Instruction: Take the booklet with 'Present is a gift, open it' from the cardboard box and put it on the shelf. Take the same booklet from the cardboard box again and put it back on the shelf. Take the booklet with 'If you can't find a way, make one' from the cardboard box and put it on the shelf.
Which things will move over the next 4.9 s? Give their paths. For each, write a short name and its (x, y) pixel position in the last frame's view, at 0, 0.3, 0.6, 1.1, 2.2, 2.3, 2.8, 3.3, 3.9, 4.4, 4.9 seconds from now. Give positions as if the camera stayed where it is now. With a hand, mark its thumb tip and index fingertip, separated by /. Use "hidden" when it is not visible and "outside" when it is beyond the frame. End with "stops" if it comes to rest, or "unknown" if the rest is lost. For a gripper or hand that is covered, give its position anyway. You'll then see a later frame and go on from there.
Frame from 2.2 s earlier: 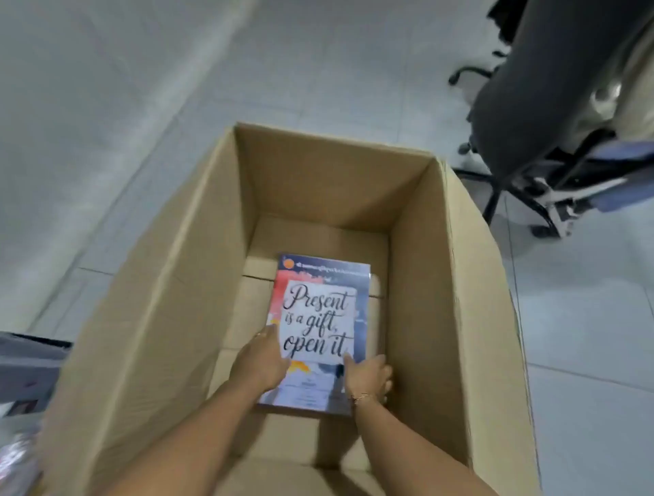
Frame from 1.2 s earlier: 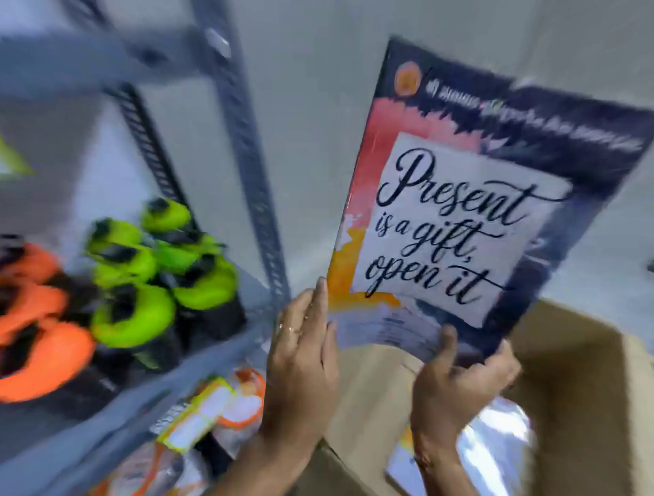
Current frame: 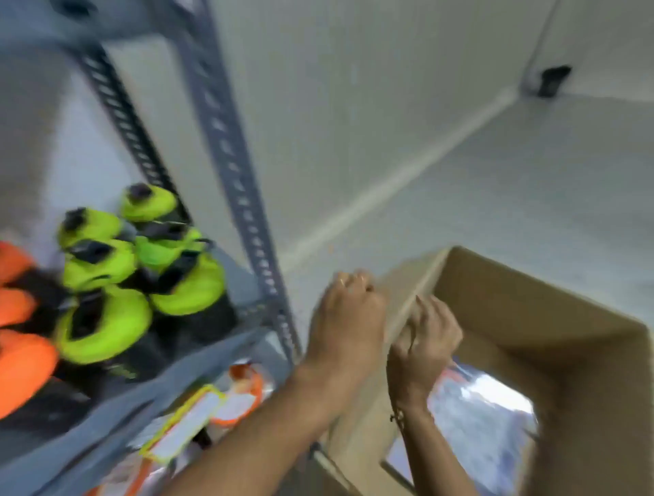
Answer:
'Present is a gift, open it' booklet: (472, 432) (472, 432) (465, 424) (483, 404) outside hidden hidden hidden hidden hidden hidden
'If you can't find a way, make one' booklet: hidden hidden hidden hidden hidden hidden (459, 427) (463, 429) (482, 134) hidden outside
left hand: (360, 300)/(379, 307) (406, 440)/(398, 430) (398, 443)/(394, 440) (412, 404)/(412, 400) unknown
right hand: (412, 316)/(413, 297) (465, 452)/(501, 467) (479, 483)/outside (517, 458)/(535, 462) outside outside (472, 460)/(490, 471) (490, 495)/outside (475, 314)/(524, 289) outside (359, 215)/(346, 197)

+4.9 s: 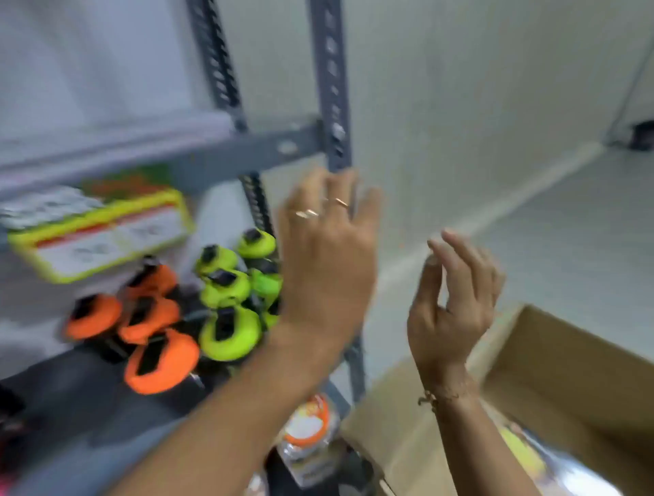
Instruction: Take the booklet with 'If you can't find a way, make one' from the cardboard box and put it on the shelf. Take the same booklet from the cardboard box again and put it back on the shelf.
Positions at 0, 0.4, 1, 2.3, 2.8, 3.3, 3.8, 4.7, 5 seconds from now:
'If you can't find a way, make one' booklet: (557, 470) (557, 470) outside (83, 122) (77, 110) (85, 111) (86, 110) (81, 115) (82, 115)
left hand: (369, 247)/(381, 235) outside (474, 485)/(472, 479) outside (1, 133)/outside outside outside outside outside
right hand: (449, 276)/(438, 262) outside outside (164, 100)/(181, 105) (140, 99)/(172, 109) (176, 112)/(184, 93) (177, 118)/(186, 92) stops

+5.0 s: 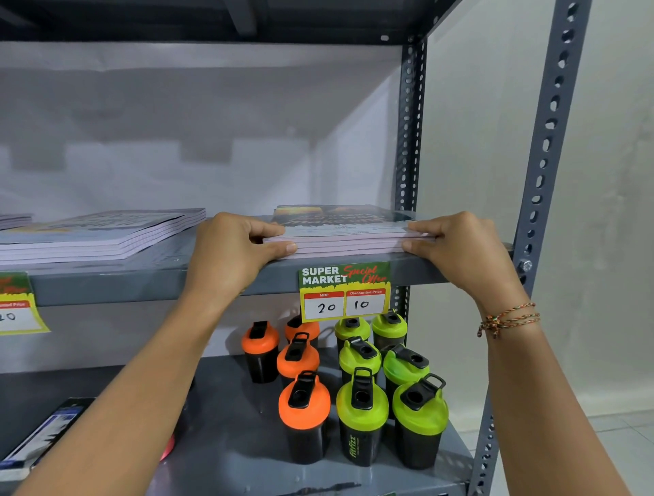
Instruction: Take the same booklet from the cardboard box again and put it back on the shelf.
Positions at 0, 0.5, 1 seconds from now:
left hand: (292, 239)/(276, 220) (291, 242)/(276, 221) (325, 244)/(323, 214)
right hand: (405, 236)/(412, 218) (414, 226)/(413, 219) (357, 236)/(368, 227)

